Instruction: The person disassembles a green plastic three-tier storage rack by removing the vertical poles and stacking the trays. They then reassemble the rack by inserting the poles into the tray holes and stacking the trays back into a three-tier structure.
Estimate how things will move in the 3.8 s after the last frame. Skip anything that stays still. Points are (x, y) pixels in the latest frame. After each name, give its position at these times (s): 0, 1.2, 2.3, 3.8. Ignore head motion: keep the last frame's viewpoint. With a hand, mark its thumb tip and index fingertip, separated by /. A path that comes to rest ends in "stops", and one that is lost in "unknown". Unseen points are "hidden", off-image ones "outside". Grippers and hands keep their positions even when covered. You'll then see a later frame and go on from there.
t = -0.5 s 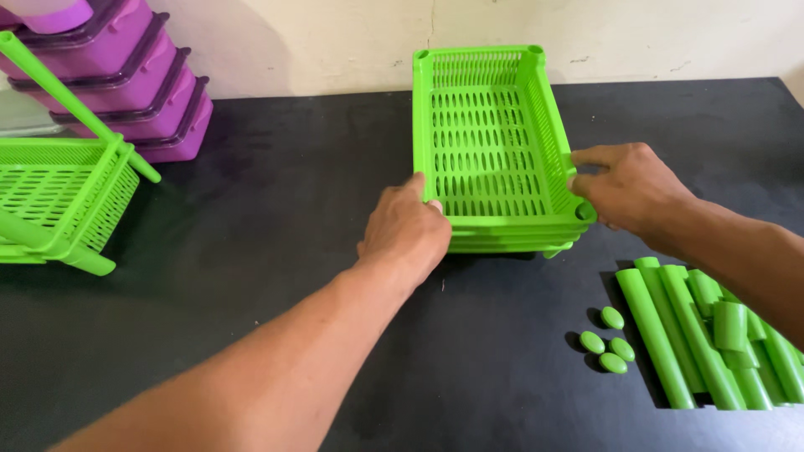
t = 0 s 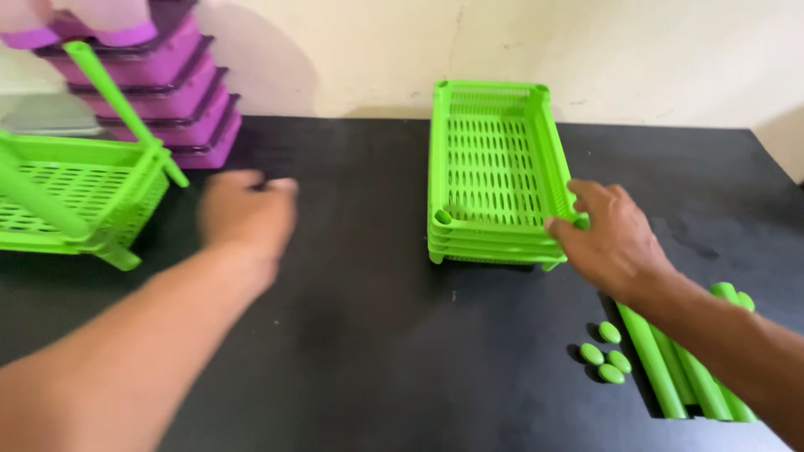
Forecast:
green rack base tray with feet: (65, 195) (168, 282) (261, 280) (224, 318)
green plastic pole: (40, 201) (314, 264) (419, 149) hidden
green plastic pole: (111, 93) (274, 154) (332, 160) (355, 251)
left hand: (286, 185)/(252, 176) (252, 292)/(291, 242) (304, 356)/(319, 329) (335, 402)/(308, 326)
right hand: (557, 223)/(580, 185) (283, 278)/(312, 270) (411, 142)/(435, 170) (318, 257)/(344, 222)

